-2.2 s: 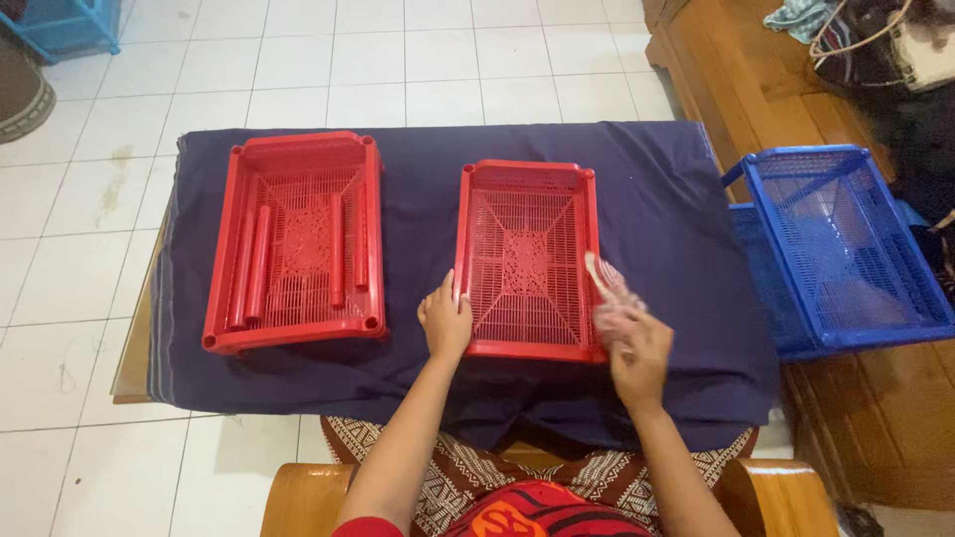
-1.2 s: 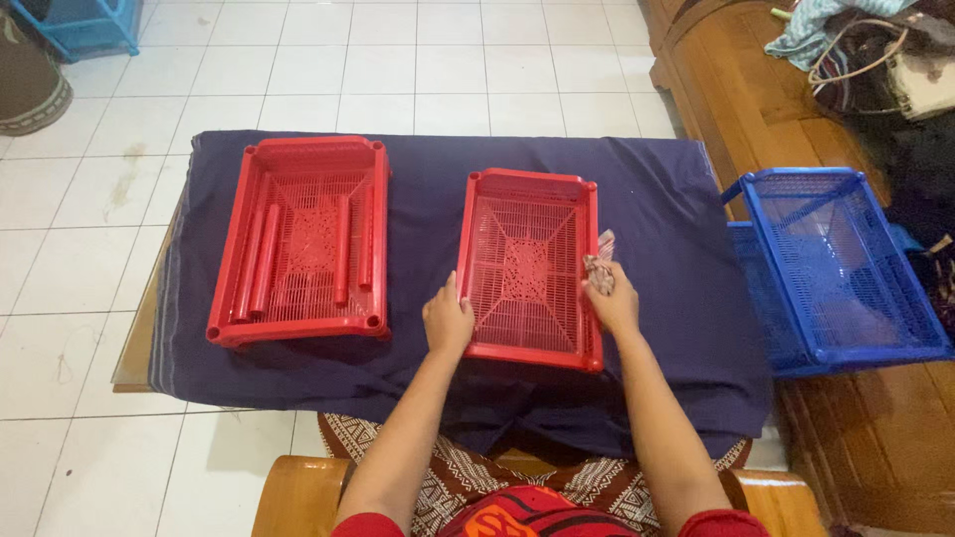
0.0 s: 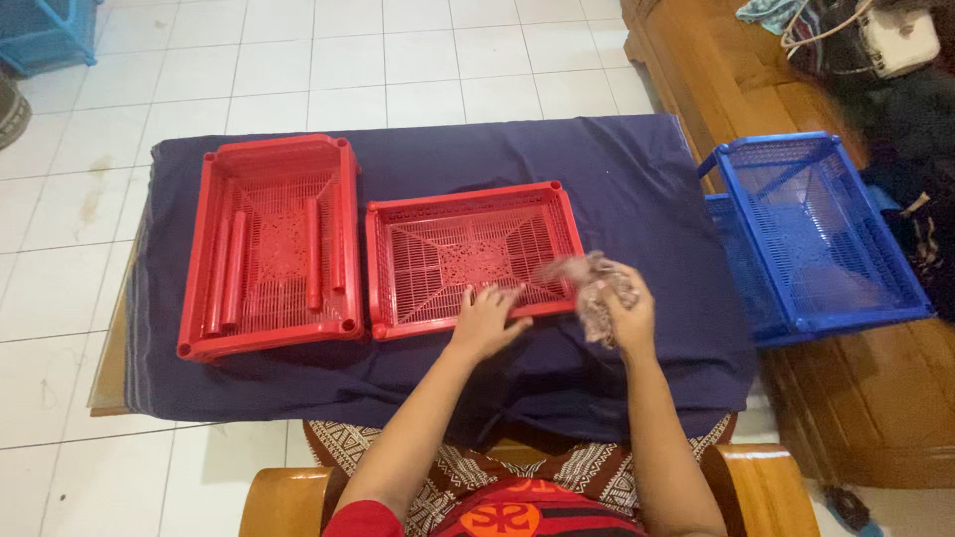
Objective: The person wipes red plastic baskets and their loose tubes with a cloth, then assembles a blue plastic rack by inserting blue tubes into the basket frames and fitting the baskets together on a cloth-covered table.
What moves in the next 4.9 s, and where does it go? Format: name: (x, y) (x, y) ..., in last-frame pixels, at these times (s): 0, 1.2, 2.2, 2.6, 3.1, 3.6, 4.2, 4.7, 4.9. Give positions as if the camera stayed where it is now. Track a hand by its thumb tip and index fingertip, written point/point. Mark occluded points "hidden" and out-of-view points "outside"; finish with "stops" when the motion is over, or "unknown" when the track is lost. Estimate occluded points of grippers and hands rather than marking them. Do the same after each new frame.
red plastic basket: (473, 260) (473, 260) (471, 257) (470, 257) (468, 258) (521, 213) (522, 254) (502, 261) (500, 258)
patterned wiping cloth: (594, 291) (584, 277) (582, 268) (560, 216) (589, 271) (647, 224) (449, 188) (480, 335) (513, 268)
left hand: (525, 321)/(519, 286) (512, 320)/(516, 307) (524, 318)/(514, 303) (524, 323)/(515, 302) (511, 312)/(513, 302) (551, 242)/(549, 217) (437, 248)/(447, 227) (417, 258)/(432, 252) (424, 262)/(441, 258)
right hand: (600, 288)/(601, 266) (581, 288)/(581, 268) (574, 282)/(587, 258) (557, 224)/(559, 205) (579, 277)/(596, 261) (647, 231)/(683, 199) (455, 227)/(450, 202) (479, 356)/(482, 338) (504, 284)/(517, 270)

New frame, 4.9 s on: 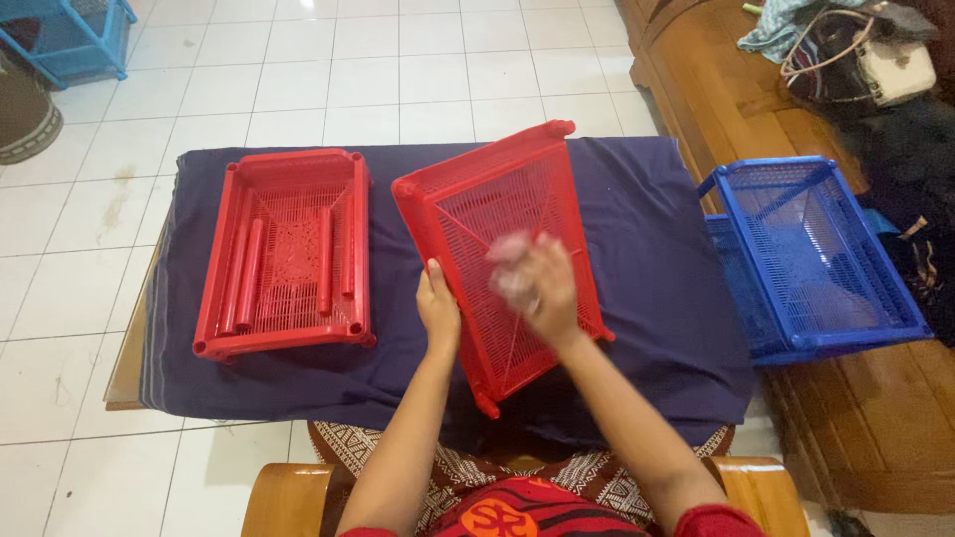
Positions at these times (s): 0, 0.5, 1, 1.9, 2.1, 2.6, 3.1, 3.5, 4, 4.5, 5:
red plastic basket: (501, 261) (498, 266) (490, 266) (504, 287) (497, 290) (508, 283) (506, 285) (512, 283) (514, 287) (493, 291) (491, 287)
patterned wiping cloth: (513, 268) (479, 279) (505, 254) (441, 238) (463, 221) (479, 256) (558, 260) (455, 325) (523, 311) (490, 331) (520, 286)
left hand: (430, 262)/(446, 260) (426, 278)/(440, 286) (430, 269)/(438, 261) (462, 288)/(440, 273) (462, 289)/(437, 274) (458, 266)/(437, 260) (461, 248)/(442, 246) (461, 263)/(435, 249) (472, 285)/(443, 260) (452, 281)/(426, 258) (486, 293)/(469, 263)
right hand: (504, 283)/(517, 270) (450, 310)/(441, 299) (499, 269)/(509, 241) (439, 280)/(431, 259) (461, 239)/(461, 218) (477, 291)/(471, 274) (558, 281)/(555, 263) (476, 363)/(454, 346) (515, 332)/(519, 318) (489, 372)/(469, 353) (513, 326)/(513, 302)

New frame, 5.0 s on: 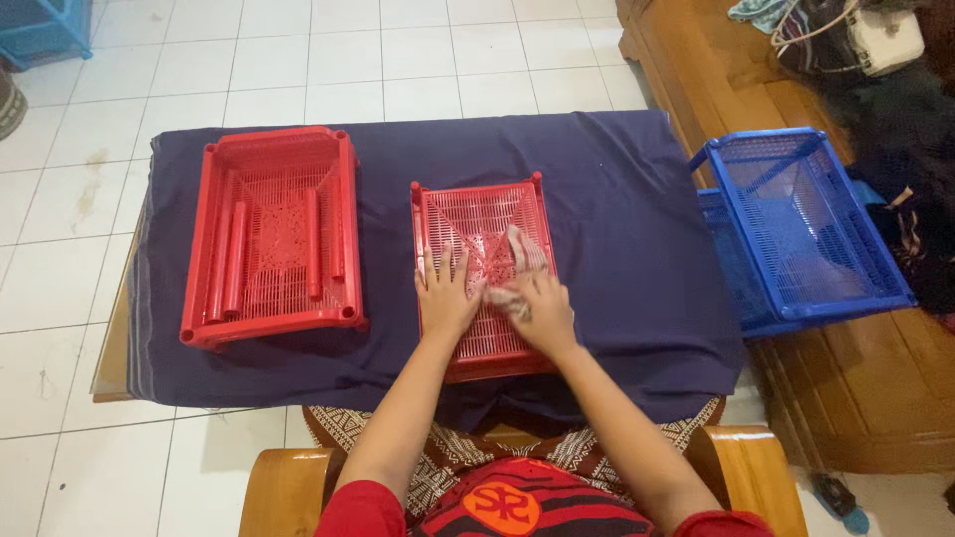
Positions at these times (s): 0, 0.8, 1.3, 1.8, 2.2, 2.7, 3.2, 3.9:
red plastic basket: (486, 274) (489, 279) (488, 275) (490, 276) (490, 279) (491, 279) (494, 269) (530, 254)
patterned wiping cloth: (516, 273) (524, 201) (546, 280) (532, 196) (560, 299) (529, 217) (536, 213) (527, 116)
left hand: (481, 280)/(464, 250) (489, 285)/(464, 249) (489, 285)/(463, 251) (489, 284)/(463, 251) (490, 285)/(465, 249) (473, 277)/(453, 248) (423, 270)/(438, 269) (482, 244)/(490, 226)
right hand: (510, 313)/(509, 289) (516, 216)/(520, 191) (541, 302)/(543, 275) (527, 207)/(534, 188) (550, 319)/(559, 295) (532, 226)/(536, 208) (540, 220)/(543, 200) (514, 144)/(532, 124)

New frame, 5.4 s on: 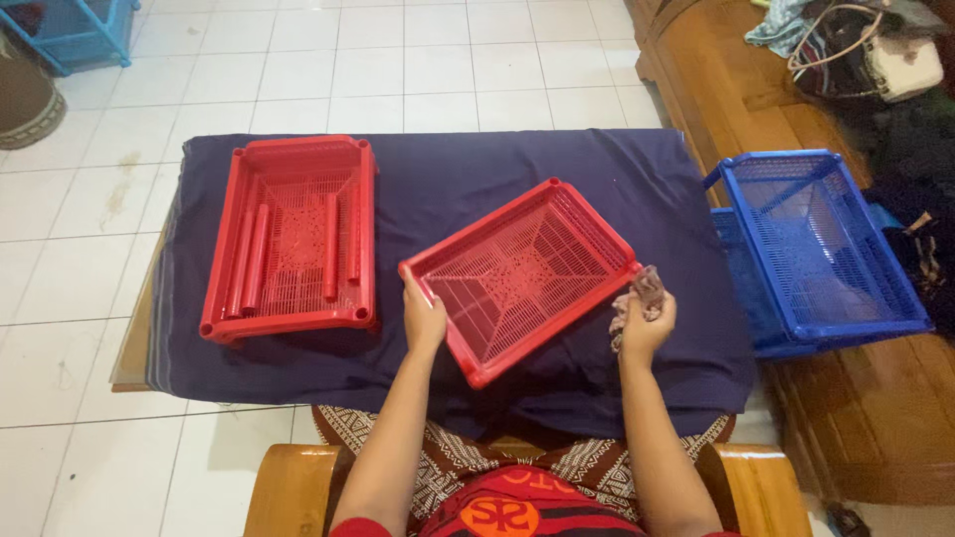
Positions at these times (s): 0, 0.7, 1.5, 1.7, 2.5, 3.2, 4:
patterned wiping cloth: (637, 303) (566, 273) (515, 293) (543, 269) (564, 220) (508, 226) (470, 255)
left hand: (437, 298)/(399, 267) (430, 279)/(397, 250) stops
right hand: (627, 291)/(643, 282) (569, 300)/(570, 287) (521, 296)/(511, 280) (558, 253)/(568, 230) (565, 249)/(556, 227) (522, 238)/(509, 233) (465, 264)/(456, 254)

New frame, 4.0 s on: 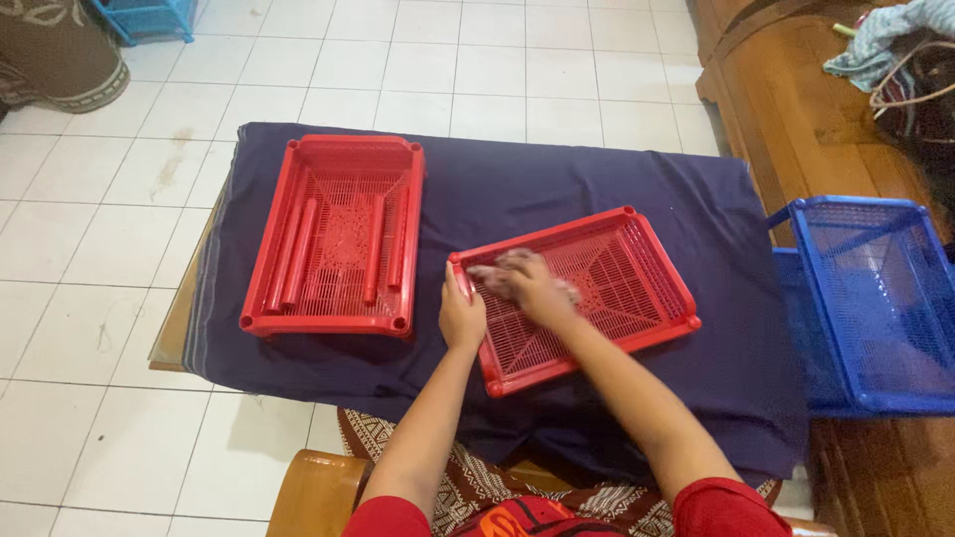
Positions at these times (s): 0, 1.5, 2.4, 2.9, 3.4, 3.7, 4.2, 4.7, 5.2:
red plastic basket: (571, 298) (566, 302) (383, 166) (336, 213) (335, 240) stops
patterned wiping cloth: (515, 277) (629, 299) (639, 318) (612, 316) (614, 324) (626, 335) stops
dark blue three-tier plastic rack: (868, 309) (868, 309) (868, 309) (868, 309) (868, 309) (868, 309) (855, 326) (868, 326) (869, 394)
left hand: (474, 293)/(446, 260) (478, 296)/(466, 288) (344, 266)/(304, 258) (306, 281)/(271, 290) (395, 303)/(344, 298) (569, 324)/(550, 287) (719, 345)/(712, 308) (731, 361)/(727, 328) (730, 364)/(727, 332)
right hand: (508, 285)/(501, 275) (624, 302)/(617, 291) (643, 323)/(649, 311) (618, 324)/(621, 312) (613, 327)/(622, 313) (669, 317)/(680, 304) (895, 398)/outside (905, 400)/(894, 396) (894, 480)/(900, 481)

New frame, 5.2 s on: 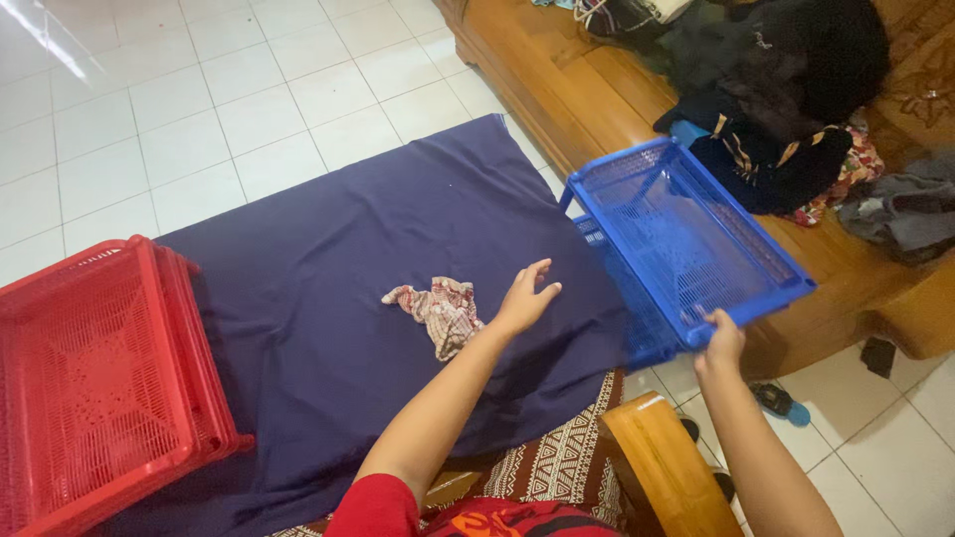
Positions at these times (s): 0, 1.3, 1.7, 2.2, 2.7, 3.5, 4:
dark blue three-tier plastic rack: (675, 251) (790, 325) (803, 318) (811, 210) (685, 119) (283, 179) (297, 166)
left hand: (559, 287)/(548, 260) (602, 297)/(588, 263) (611, 280)/(593, 243) (600, 234)/(567, 191) (475, 143)/(454, 124) (189, 306)/(173, 285) (200, 285)/(179, 266)
right hand: (710, 310)/(714, 308) (827, 429)/(805, 434) (872, 406)/(855, 406) outside/(922, 285) outside/(876, 154) outside/(410, 15) outside

